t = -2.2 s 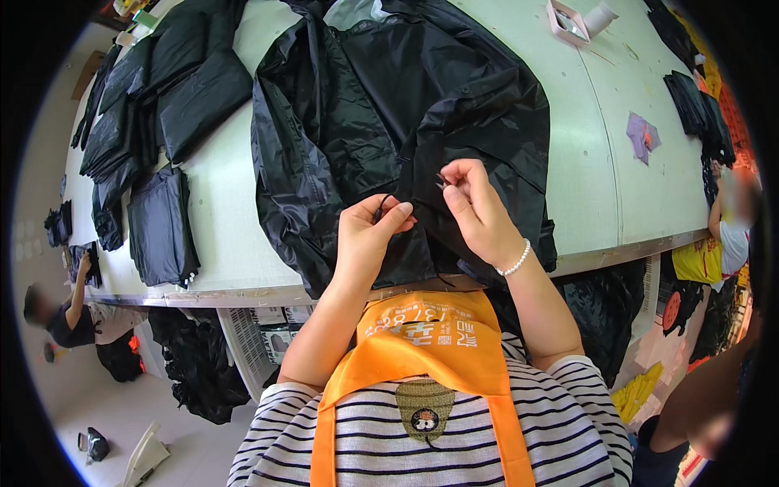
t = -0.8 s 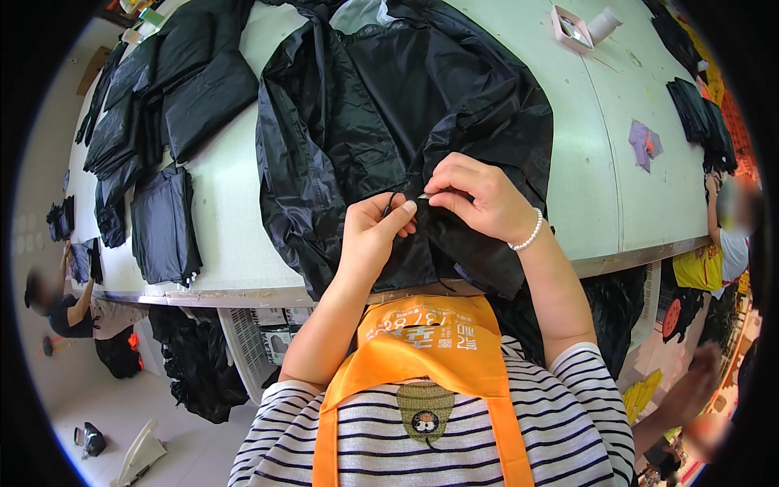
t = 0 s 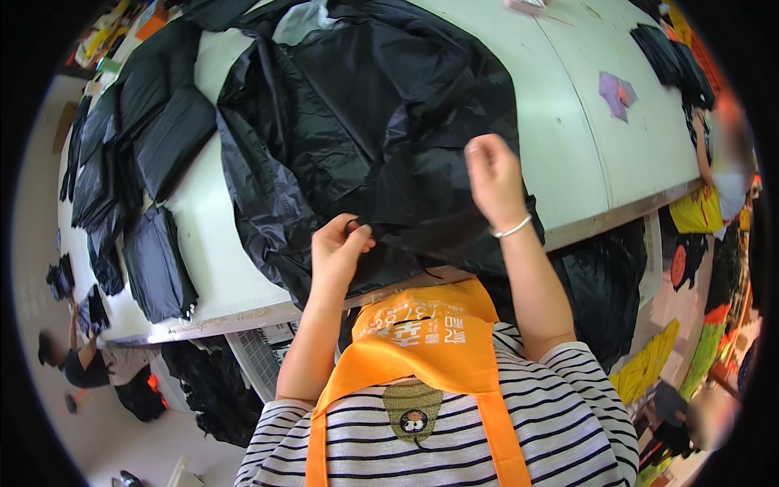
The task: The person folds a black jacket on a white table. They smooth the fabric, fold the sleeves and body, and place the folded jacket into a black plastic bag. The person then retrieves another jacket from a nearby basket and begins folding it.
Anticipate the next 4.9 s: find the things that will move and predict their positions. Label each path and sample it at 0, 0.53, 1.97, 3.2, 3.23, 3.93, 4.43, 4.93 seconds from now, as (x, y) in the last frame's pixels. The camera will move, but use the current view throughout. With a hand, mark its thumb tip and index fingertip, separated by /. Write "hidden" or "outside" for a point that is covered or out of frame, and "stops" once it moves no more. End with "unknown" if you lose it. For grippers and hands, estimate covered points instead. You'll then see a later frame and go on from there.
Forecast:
black jacket: (369, 144) (387, 150) (408, 164) (398, 153) (393, 155) (502, 178) (504, 166) (502, 178)
pink thread snips: (477, 215) (527, 233) (507, 246) (538, 236) (535, 234) (581, 216) (619, 200) (600, 223)
left hand: (366, 226)/(366, 228) (407, 219)/(405, 228) (476, 229)/(481, 221) (327, 273)/(313, 261) (325, 276)/(307, 268) (548, 239)/(560, 214) (520, 220)/(516, 199) (543, 224)/(553, 209)
right hand: (472, 147)/(473, 154) (507, 237)/(508, 221) (497, 247)/(507, 237) (528, 238)/(532, 223) (525, 236)/(527, 223) (573, 238)/(573, 222) (607, 189)/(605, 186) (589, 219)/(585, 208)

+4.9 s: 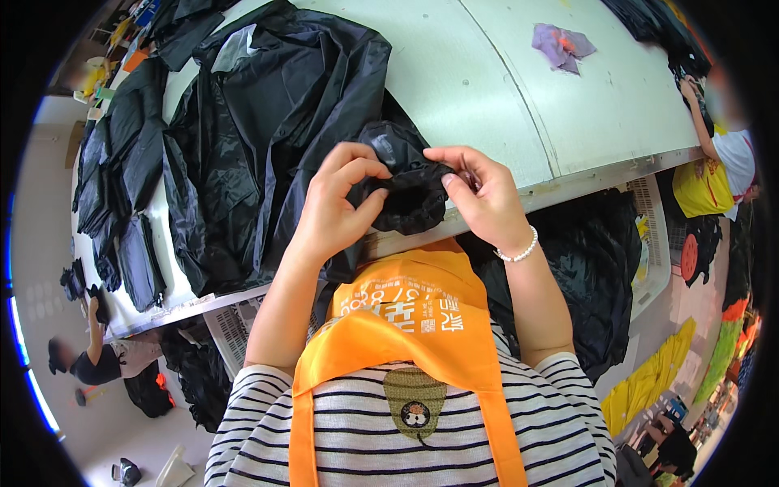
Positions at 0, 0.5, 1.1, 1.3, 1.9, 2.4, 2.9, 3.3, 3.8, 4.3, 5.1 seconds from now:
black jacket: (275, 152) (272, 144) (271, 142) (270, 145) (266, 144) (268, 145) (267, 148) (266, 149) (268, 148) (268, 147) (264, 172)
pink thread snips: (467, 181) (458, 174) (448, 173) (440, 175) (424, 165) (428, 169) (407, 154) (397, 145) (396, 141) (393, 142) (433, 209)
left hand: (373, 193)/(376, 173) (359, 197)/(391, 184) (380, 204)/(405, 195) (376, 207)/(399, 199) (390, 171)/(398, 171) (386, 141)/(397, 144) (381, 132)/(396, 133) (379, 127)/(393, 127) (378, 126)/(390, 125) (374, 126)/(387, 124) (300, 312)/(281, 297)
right hand: (447, 178)/(433, 164) (429, 180)/(423, 178) (418, 176)/(424, 176) (418, 171)/(422, 172) (400, 168)/(408, 149) (415, 177)/(428, 152) (404, 162)/(405, 151) (400, 149)/(400, 142) (401, 147)/(399, 140) (396, 150)/(396, 139) (411, 206)/(408, 197)

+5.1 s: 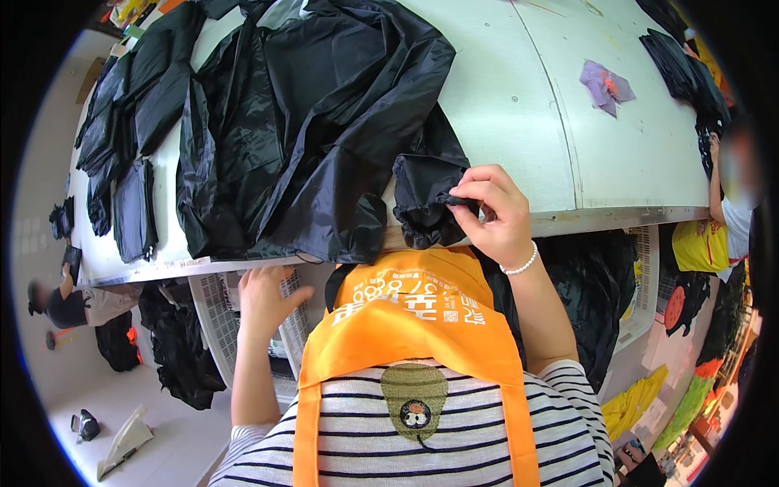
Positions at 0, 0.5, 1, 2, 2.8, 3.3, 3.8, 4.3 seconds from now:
black jacket: (310, 136) (318, 119) (316, 116) stops
pink thread snips: (480, 213) (504, 244) (537, 212) (486, 184) (500, 188) (485, 183) (492, 205) hidden
left hand: (307, 293)/(289, 273) (429, 231)/(427, 165) (426, 207)/(431, 197) (438, 182)/(443, 144) (452, 186)/(447, 179) (454, 187)/(450, 179) (441, 187)/(448, 166) (442, 168)/(420, 141)
right hand: (456, 206)/(459, 196) (471, 232)/(480, 225) (494, 209)/(489, 183) (457, 181)/(463, 175) (483, 200)/(491, 186) (469, 192)/(475, 181) (460, 226)/(459, 185) (471, 139)/(488, 148)

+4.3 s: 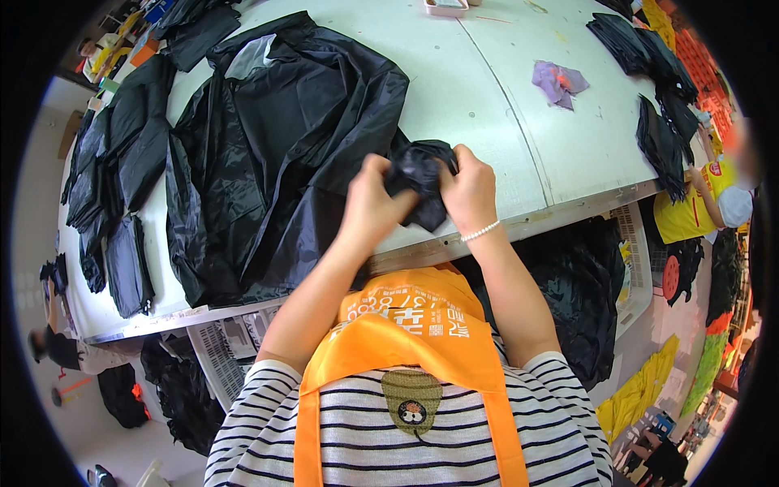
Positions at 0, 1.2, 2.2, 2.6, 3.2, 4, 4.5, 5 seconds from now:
black jacket: (286, 163) (293, 160) (301, 158) (297, 160) (268, 171) (272, 177) (274, 177) (269, 195)
pink thread snips: hidden (518, 235) (549, 122) (552, 126) (558, 133) stops
left hand: (412, 194)/(388, 172) (406, 228)/(394, 215) (260, 272)/(269, 282) (264, 271)/(275, 283) (274, 272)/(279, 294) (323, 227)/(327, 215) (303, 217)/(307, 214) (311, 254)/(327, 247)
right hand: (434, 163)/(450, 168) (494, 234)/(490, 200) (550, 130)/(551, 122) (554, 105)/(559, 96) (291, 202)/(300, 206) (330, 217)/(345, 200) (359, 229)/(368, 217) (347, 263)/(359, 245)

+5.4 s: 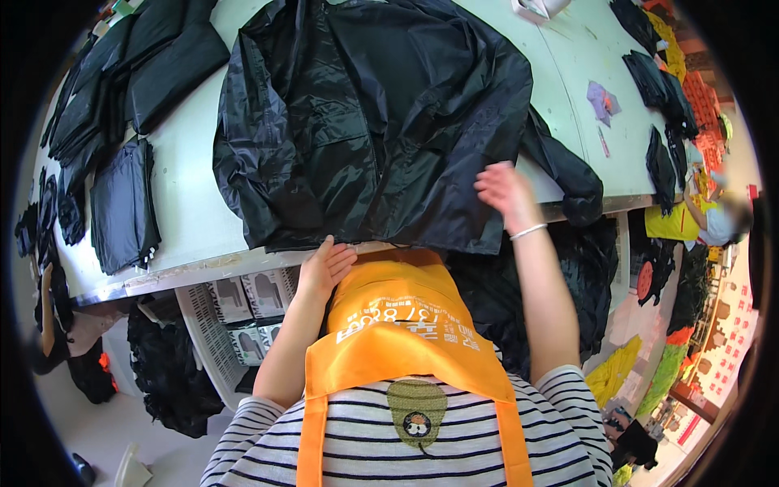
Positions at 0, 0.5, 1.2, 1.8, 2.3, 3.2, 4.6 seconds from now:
black jacket: (377, 128) (375, 112) (368, 120) (399, 147) (414, 147) (403, 151) (401, 159)
left hand: (331, 236)/(347, 246) (329, 229)/(329, 237) (338, 226)/(340, 215) (411, 233)/(406, 240) (437, 217)/(433, 226) (418, 213)/(417, 218) (396, 237)/(395, 251)
right hand: (501, 163)/(491, 170) (416, 164)/(417, 161) (411, 223)/(407, 181) (439, 217)/(446, 238) (427, 266)/(439, 260) (410, 260)/(424, 260) (415, 239)/(416, 244)

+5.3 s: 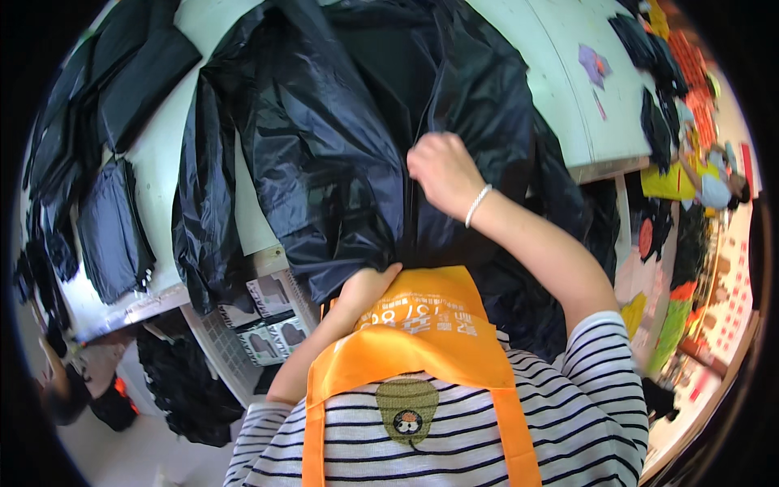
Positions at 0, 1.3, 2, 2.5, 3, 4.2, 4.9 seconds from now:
black jacket: (389, 140) (341, 129) (335, 121) (328, 98) (333, 113) (329, 92) (346, 110)
left hand: (398, 264)/(377, 282) (379, 152)/(344, 122) (324, 48)/(317, 30) (282, 33)/(285, 30) (319, 50)/(293, 61) (316, 51)/(300, 41) (277, 132)/(257, 105)
right hand: (415, 172)/(416, 169) outside (367, 139)/(373, 129) (344, 45)/(346, 43) (345, 40)/(354, 35) (323, 37)/(330, 30) (429, 91)/(446, 63)

